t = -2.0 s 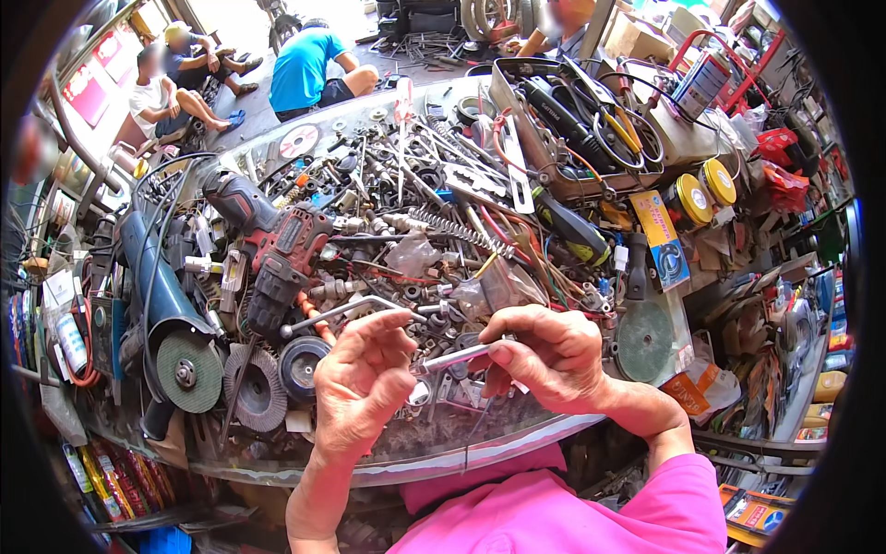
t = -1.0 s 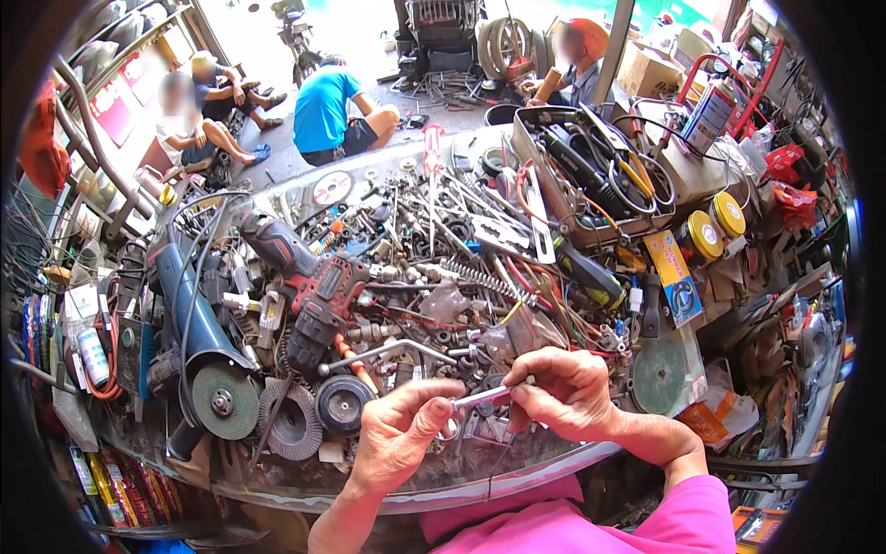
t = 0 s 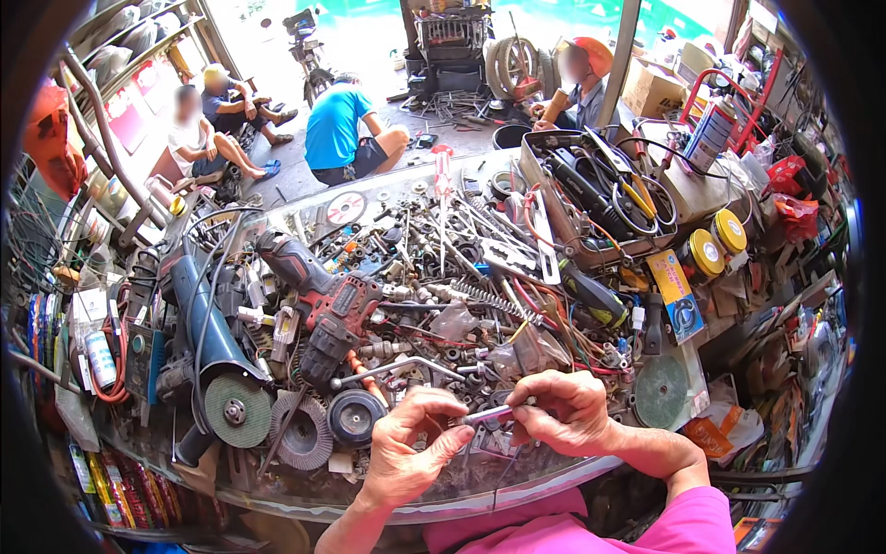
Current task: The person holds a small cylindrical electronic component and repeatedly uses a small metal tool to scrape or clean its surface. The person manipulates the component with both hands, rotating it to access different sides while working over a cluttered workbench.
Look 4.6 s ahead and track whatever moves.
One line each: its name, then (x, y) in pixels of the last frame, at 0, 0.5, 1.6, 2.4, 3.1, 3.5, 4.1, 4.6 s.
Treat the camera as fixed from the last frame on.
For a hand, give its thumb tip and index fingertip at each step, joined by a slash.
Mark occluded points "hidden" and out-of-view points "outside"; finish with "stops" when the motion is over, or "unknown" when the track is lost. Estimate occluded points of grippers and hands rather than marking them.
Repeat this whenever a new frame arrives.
left hand: (471, 432)/(463, 404) (473, 431)/(451, 401) (474, 434)/(445, 384) (473, 430)/(469, 406) (474, 425)/(456, 398) (477, 430)/(464, 407) (485, 436)/(473, 407) (481, 437)/(470, 412)

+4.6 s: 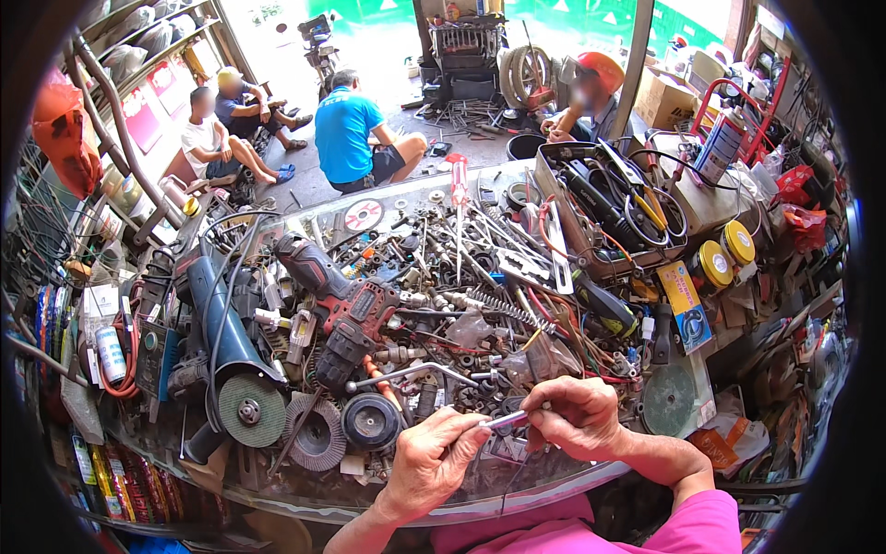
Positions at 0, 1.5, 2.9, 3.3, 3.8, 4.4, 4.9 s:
left hand: (493, 441)/(482, 416) (492, 436)/(482, 413) (485, 436)/(477, 422) (488, 436)/(474, 424) (477, 425)/(473, 429) (478, 421)/(472, 414) (470, 419)/(472, 417)
right hand: (535, 417)/(525, 406) (530, 418)/(521, 411) (518, 432)/(516, 412) (517, 430)/(517, 408) (517, 429)/(515, 411) (524, 416)/(523, 399) (522, 422)/(523, 403)

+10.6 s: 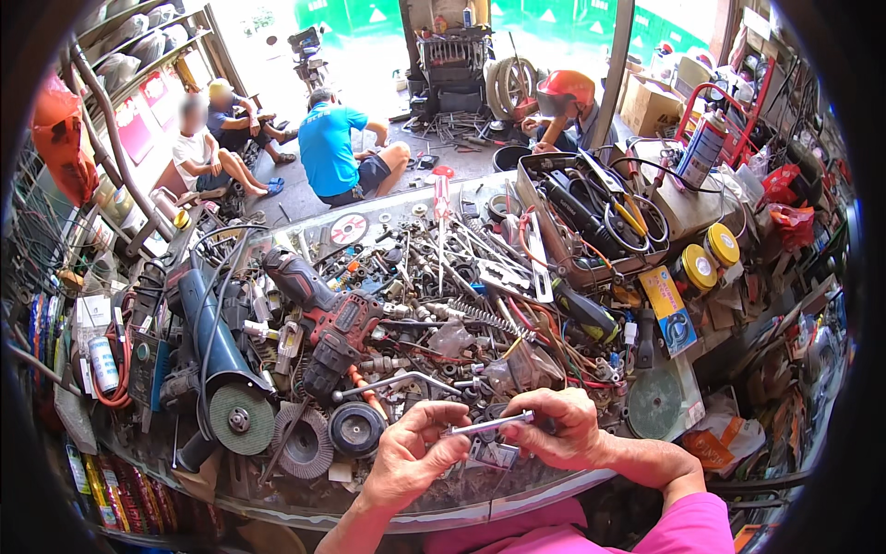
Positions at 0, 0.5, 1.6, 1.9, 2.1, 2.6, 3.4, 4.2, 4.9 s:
long silver bolt: (490, 424) (497, 420) (496, 424) (493, 427) (496, 426) (498, 424) (452, 430) (428, 395) (421, 422)
left hand: (455, 424)/(463, 409) (455, 426)/(458, 407) (441, 417)/(457, 421) (448, 421)/(461, 421) (451, 420)/(464, 419) (452, 423)/(460, 415) (444, 420)/(464, 421) (397, 380)/(419, 375) (406, 394)/(430, 413)
right hand: (504, 433)/(506, 413) (508, 423)/(509, 408) (511, 427)/(511, 411) (508, 430)/(507, 413) (506, 434)/(510, 413) (510, 429)/(509, 413) (492, 466)/(469, 453) (491, 429)/(484, 416) (467, 459)/(446, 438)

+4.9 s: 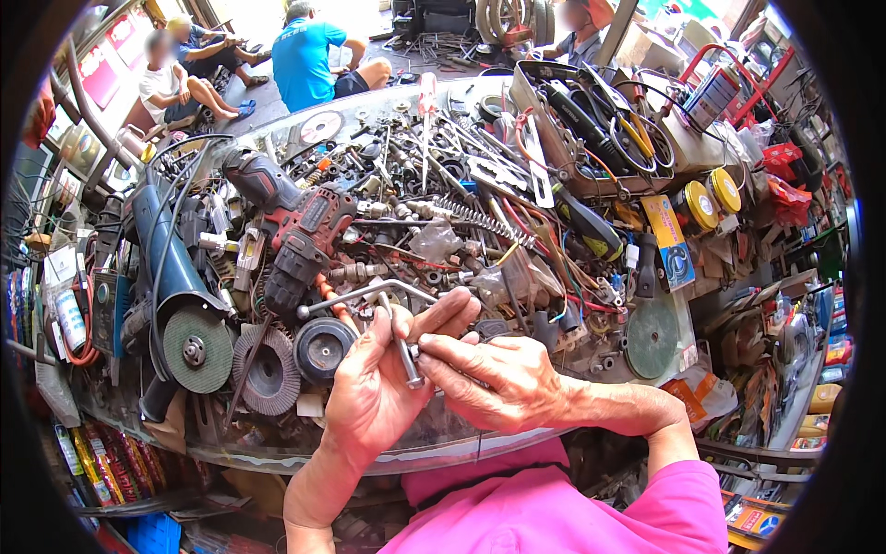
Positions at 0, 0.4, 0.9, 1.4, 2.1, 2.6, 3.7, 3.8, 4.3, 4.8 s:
long silver bolt: (400, 341) (430, 358) (424, 352) (448, 355) (441, 363) (447, 366) (451, 364) (451, 368) (452, 370) (462, 357)
small metal nut: hidden hidden (467, 345) (490, 319) (478, 350) (485, 348) (485, 350) (489, 352) (489, 356) (495, 331)
left hand: (382, 307)/(412, 329) (414, 323)/(450, 350) (407, 327)/(447, 345) (457, 359)/(468, 338) (461, 370)/(461, 342) (463, 373)/(462, 353) (464, 373)/(465, 350) (466, 376)/(467, 353) (465, 378)/(469, 355) (457, 368)/(461, 354)
right hand: (453, 386)/(430, 360) (451, 384)/(446, 353) (473, 357)/(472, 335) (495, 321)/(485, 297) (482, 360)/(467, 332) (475, 364)/(483, 341) (480, 364)/(488, 342) (478, 369)/(484, 346) (475, 371)/(495, 355) (488, 315)/(514, 337)

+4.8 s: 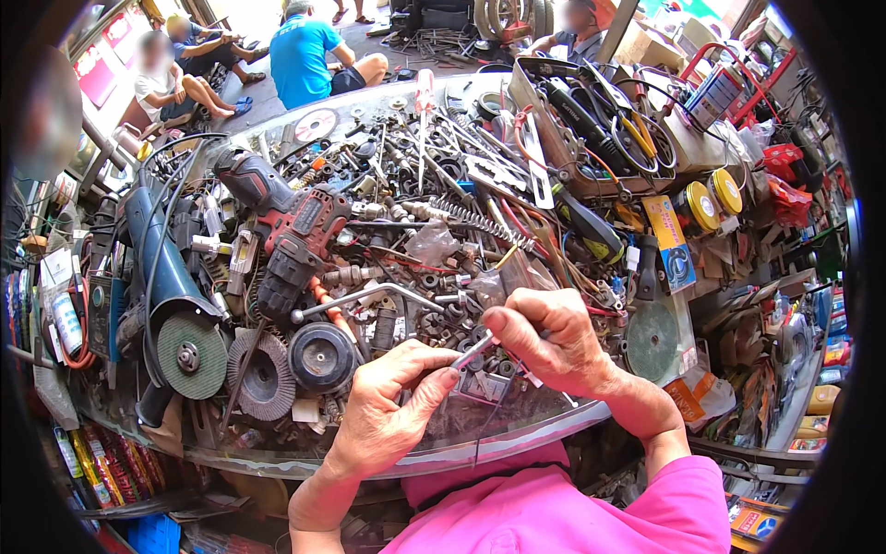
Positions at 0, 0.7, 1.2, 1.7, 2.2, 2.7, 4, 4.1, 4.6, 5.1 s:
long silver bolt: (460, 363) (425, 342) (421, 343) (459, 380) (458, 388) (457, 381) (461, 380) (463, 383) (467, 384) (460, 379)
small metal nut: (493, 337) (436, 312) (430, 316) (477, 371) (475, 378) hidden (479, 363) stops
left hand: (454, 375)/(458, 360) (417, 355)/(433, 346) (418, 358)/(432, 350) (463, 382)/(473, 367) (462, 386)/(469, 370) (464, 396)/(474, 370) (464, 397)/(473, 372) (466, 398)/(475, 374) (467, 398)/(477, 376) (462, 395)/(471, 371)
right hand: (486, 320)/(513, 342) (532, 401)/(451, 320) (533, 366)/(466, 324) (476, 359)/(494, 352) (479, 379)/(470, 360) (471, 369)/(480, 351) (477, 376)/(485, 364) stops

